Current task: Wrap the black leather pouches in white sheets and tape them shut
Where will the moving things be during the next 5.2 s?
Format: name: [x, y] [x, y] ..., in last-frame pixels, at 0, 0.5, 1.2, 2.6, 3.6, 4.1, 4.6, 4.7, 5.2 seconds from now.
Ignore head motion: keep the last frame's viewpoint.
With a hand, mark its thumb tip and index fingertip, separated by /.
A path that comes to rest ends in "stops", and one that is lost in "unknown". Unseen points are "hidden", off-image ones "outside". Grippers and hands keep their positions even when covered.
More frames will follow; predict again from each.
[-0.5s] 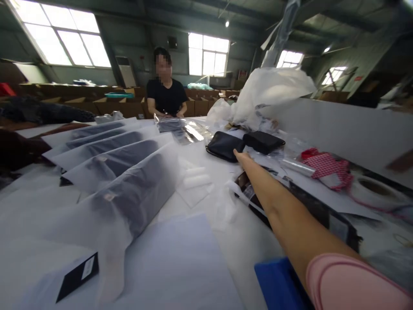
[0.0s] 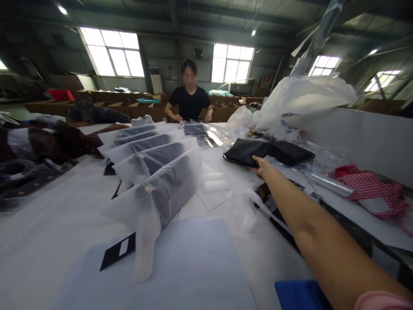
black leather pouch with tag: [247, 152] [257, 161] hidden hidden hidden hidden hidden hidden hidden
right hand: [254, 155]/[255, 158] [309, 177]/[308, 172] unknown

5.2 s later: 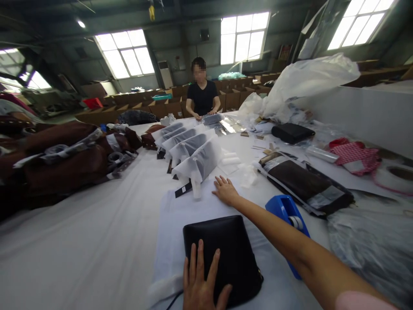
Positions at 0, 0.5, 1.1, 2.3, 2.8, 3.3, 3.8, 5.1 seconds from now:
white wrapping sheet: [216, 254] [216, 252] [219, 262] [222, 261] [220, 241] [221, 249] [222, 256] [223, 268]
left hand: [218, 278]/[218, 251] [215, 278]/[216, 251] [205, 220]/[211, 204] [212, 225]/[206, 226] [206, 187]/[205, 180] [194, 234]/[206, 226] [191, 264]/[206, 251] [239, 279]/[243, 266]
right hand: [213, 191]/[213, 183] [215, 194]/[212, 194] [231, 226]/[223, 226] [222, 221]/[217, 223] [227, 231]/[220, 233] [237, 218]/[225, 212] [253, 245]/[234, 237] [254, 256]/[238, 249]

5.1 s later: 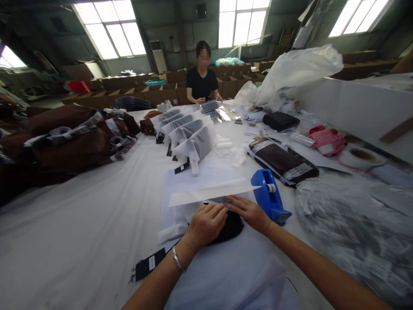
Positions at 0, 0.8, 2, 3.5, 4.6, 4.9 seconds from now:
white wrapping sheet: [215, 215] [213, 214] [211, 209] [215, 245] [216, 225] [217, 218]
left hand: [225, 218]/[228, 211] [208, 216]/[214, 211] [219, 219]/[224, 204] [220, 221]/[224, 206] [222, 213]/[219, 206] [213, 207]/[217, 202]
right hand: [238, 209]/[226, 205] [240, 210]/[226, 205] [211, 174]/[206, 165] [249, 302]/[239, 276] [230, 209]/[228, 208] [228, 203]/[228, 205]

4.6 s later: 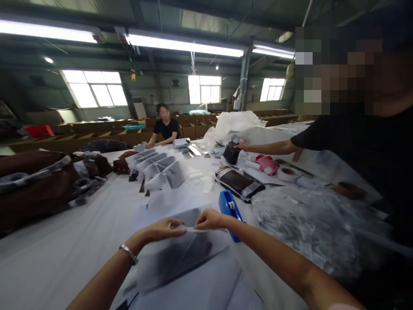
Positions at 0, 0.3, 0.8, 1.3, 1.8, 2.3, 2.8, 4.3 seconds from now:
white wrapping sheet: [182, 245] [184, 239] [181, 240] [182, 240] [182, 237] stops
strip of clear tape: hidden hidden hidden hidden hidden hidden [236, 211] [190, 217]
left hand: [185, 230]/[186, 227] [181, 230]/[185, 225] [179, 229]/[182, 230] [167, 228]/[168, 228] [160, 222]/[165, 213] [182, 237]/[188, 225] stops
right hand: [196, 229]/[195, 229] [192, 222]/[194, 225] [194, 222]/[194, 221] [195, 221]/[193, 219] [194, 218]/[195, 217] [218, 207]/[216, 202] [236, 212]/[236, 215] [190, 219]/[192, 218]

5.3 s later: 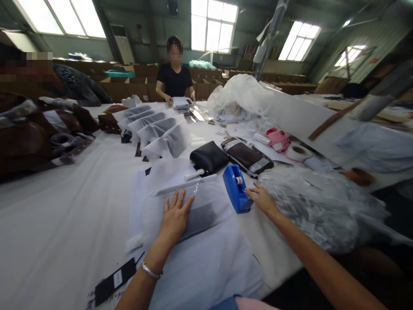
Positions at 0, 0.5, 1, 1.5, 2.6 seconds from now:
strip of clear tape: [244, 187] [251, 193] [248, 204] [244, 200] [171, 192]
left hand: [186, 207]/[192, 196] [187, 208]/[192, 196] [187, 208]/[192, 196] [178, 203]/[181, 189] [161, 200]/[159, 184]
right hand: [246, 189]/[246, 191] [255, 202]/[255, 199] [250, 207]/[249, 209] [253, 203]/[243, 202] [174, 182]/[177, 176]

